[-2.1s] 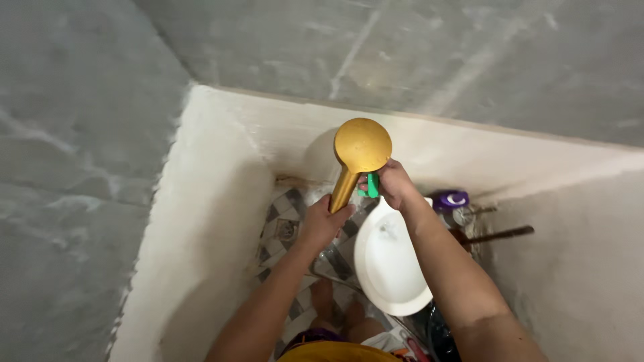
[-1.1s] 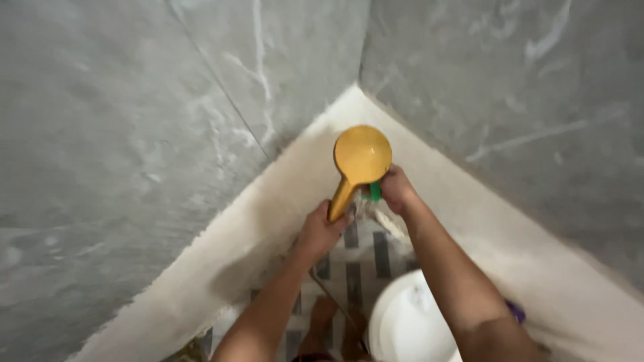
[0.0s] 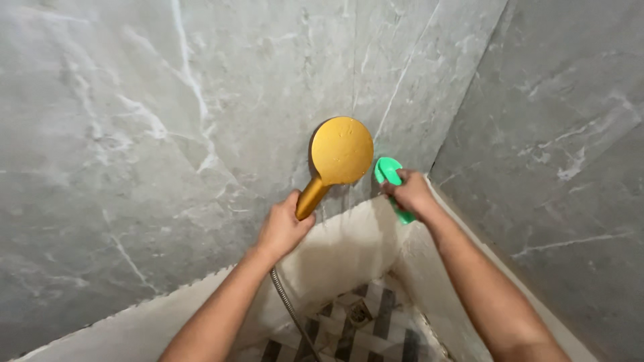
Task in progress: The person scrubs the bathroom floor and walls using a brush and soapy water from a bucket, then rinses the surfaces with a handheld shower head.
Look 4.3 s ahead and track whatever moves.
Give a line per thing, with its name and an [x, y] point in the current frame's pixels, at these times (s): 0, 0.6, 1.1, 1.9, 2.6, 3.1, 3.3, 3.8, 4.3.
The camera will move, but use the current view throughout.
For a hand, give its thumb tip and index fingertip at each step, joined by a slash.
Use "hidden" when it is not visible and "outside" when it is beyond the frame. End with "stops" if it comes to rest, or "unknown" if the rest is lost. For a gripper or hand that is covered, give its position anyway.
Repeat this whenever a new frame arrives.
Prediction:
gold handheld shower head: [336, 163] [316, 89] [316, 108] [320, 148] [302, 160] [299, 156] [288, 158] [212, 145] [273, 77]
green scrub brush: [393, 185] [367, 119] [322, 153] [327, 188] [338, 169] [346, 156] [349, 150] [336, 121] [289, 138]
left hand: [311, 214]/[302, 204] [280, 161]/[265, 140] [279, 177]/[270, 159] [275, 201]/[274, 181] [263, 212]/[253, 179] [265, 208]/[253, 176] [252, 212]/[240, 179] [167, 210]/[151, 170] [218, 151]/[200, 103]
right hand: [384, 186]/[389, 188] [351, 129]/[365, 130] [318, 161]/[327, 150] [333, 168]/[336, 164] [311, 185]/[311, 179] [308, 185]/[313, 176] [322, 171]/[329, 158] [322, 147]/[333, 131] [287, 152]/[285, 142]

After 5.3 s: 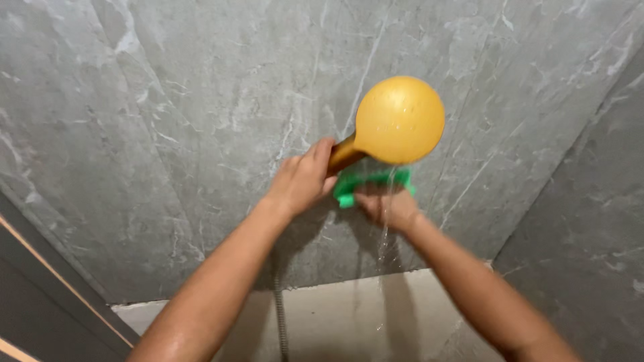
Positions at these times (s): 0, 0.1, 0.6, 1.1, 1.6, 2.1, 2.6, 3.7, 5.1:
gold handheld shower head: [390, 127] [384, 145] [391, 173] [448, 159] [488, 138] [455, 125] [408, 76] [253, 185] [205, 191]
green scrub brush: [373, 182] [380, 174] [418, 125] [417, 138] [426, 177] [504, 158] [545, 113] [349, 158] [329, 147]
left hand: [336, 175]/[332, 136] [332, 185]/[326, 149] [337, 205]/[329, 180] [379, 189]/[373, 163] [419, 173]/[413, 145] [404, 168]/[394, 140] [376, 126]/[354, 105] [231, 228]/[213, 211] [174, 251]/[163, 220]
right hand: [368, 198]/[368, 191] [374, 170]/[371, 155] [407, 149]/[405, 142] [413, 181]/[410, 174] [445, 180]/[445, 174] [485, 193]/[482, 182] [525, 133]/[548, 131] [343, 194]/[346, 173] [327, 164]/[323, 158]

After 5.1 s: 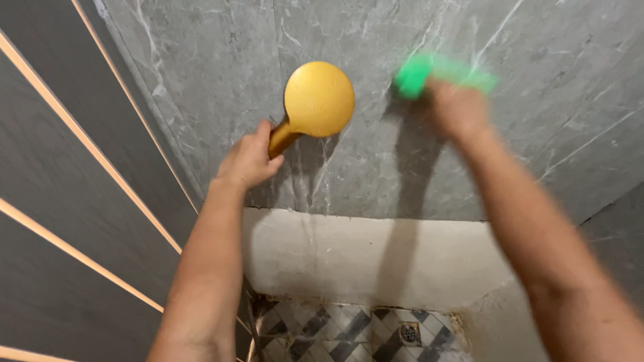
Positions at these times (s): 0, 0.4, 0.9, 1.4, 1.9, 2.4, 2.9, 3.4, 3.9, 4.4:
gold handheld shower head: [313, 107] [303, 105] [286, 82] [283, 60] [296, 71] [289, 67] [300, 106] [309, 110] [296, 148] [281, 132]
green scrub brush: [441, 75] [436, 129] [487, 59] [489, 33] [522, 54] [480, 83] [437, 154] [420, 175] [425, 190] [388, 193]
left hand: [280, 160]/[271, 129] [275, 156]/[264, 130] [282, 134]/[265, 112] [277, 111]/[259, 90] [283, 122]/[273, 99] [275, 113]/[255, 88] [285, 147]/[267, 123] [289, 154]/[273, 131] [281, 182]/[267, 161] [271, 172]/[253, 151]
right hand: [435, 95]/[430, 87] [425, 142]/[423, 134] [461, 89]/[476, 84] [466, 66]/[492, 55] [502, 73]/[510, 69] [462, 105]/[471, 91] [424, 164]/[434, 150] [411, 182]/[413, 173] [414, 197]/[419, 186] [373, 207]/[379, 199]

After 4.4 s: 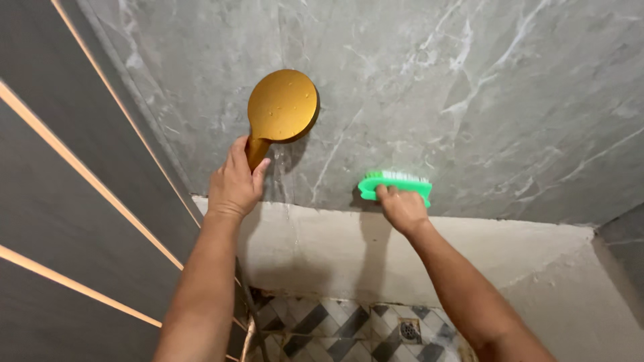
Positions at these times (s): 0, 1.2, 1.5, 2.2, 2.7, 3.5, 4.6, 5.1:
gold handheld shower head: [278, 115] [243, 71] [267, 79] [216, 90] [208, 84] [216, 83] [253, 95] [258, 99]
green scrub brush: [395, 185] [381, 120] [366, 168] [366, 98] [329, 135] [386, 83] [472, 103] [418, 72]
left hand: [266, 160]/[245, 136] [234, 132]/[204, 101] [253, 136]/[226, 105] [211, 147]/[181, 117] [206, 144]/[172, 114] [216, 142]/[184, 113] [248, 149]/[220, 122] [253, 150]/[226, 123]
right hand: [378, 200]/[385, 191] [367, 143]/[373, 128] [360, 170]/[360, 165] [353, 116]/[350, 97] [316, 147]/[316, 135] [371, 104]/[376, 91] [445, 125]/[466, 118] [388, 98]/[407, 87]

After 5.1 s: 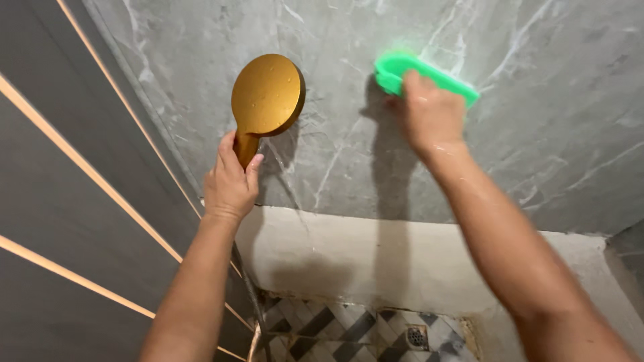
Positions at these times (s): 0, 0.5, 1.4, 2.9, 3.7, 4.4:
gold handheld shower head: [264, 106] [225, 108] [182, 110] [274, 97] [334, 96] [423, 85]
green scrub brush: [424, 77] [315, 62] [279, 165] [388, 154] [504, 111] [540, 108]
left hand: [258, 156]/[232, 129] [224, 160]/[195, 136] [187, 162]/[150, 141] [273, 151]/[243, 125] [324, 152]/[299, 124] [400, 144]/[378, 110]
right hand: [393, 104]/[412, 93] [304, 79]/[303, 72] [272, 179]/[270, 173] [378, 168]/[376, 158] [490, 134]/[494, 127] [522, 137]/[530, 127]

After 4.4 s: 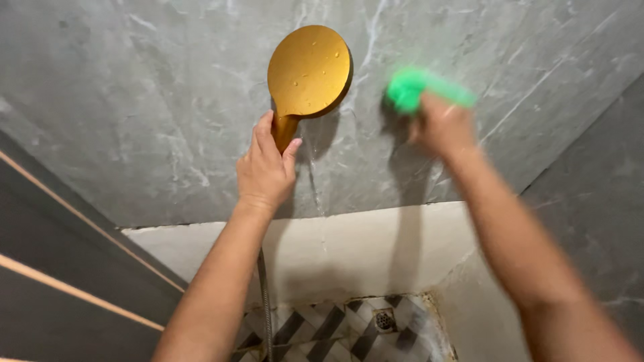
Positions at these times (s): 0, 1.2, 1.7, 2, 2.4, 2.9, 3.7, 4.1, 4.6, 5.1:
gold handheld shower head: [305, 82] [417, 13] outside outside [464, 1] [473, 53] [495, 106] [493, 109] [470, 112] [467, 124]
green scrub brush: [426, 90] [465, 116] [461, 116] outside [479, 125] [476, 171] [520, 139] [517, 153] [510, 168] [490, 197]
left hand: [296, 142]/[267, 112] [390, 85]/[365, 44] [382, 63]/[354, 17] [389, 53]/[365, 8] [423, 71]/[406, 24] [436, 112]/[424, 71] [458, 154]/[450, 120] [454, 154]/[449, 119] [430, 153]/[429, 117] [431, 162]/[429, 129]
right hand: [416, 119]/[420, 109] [456, 136]/[456, 128] [455, 139]/[455, 131] [527, 32]/[533, 24] [468, 149]/[465, 134] [468, 188]/[469, 180] [501, 163]/[507, 158] [513, 172]/[510, 167] [503, 184]/[498, 177] [485, 211]/[486, 207]

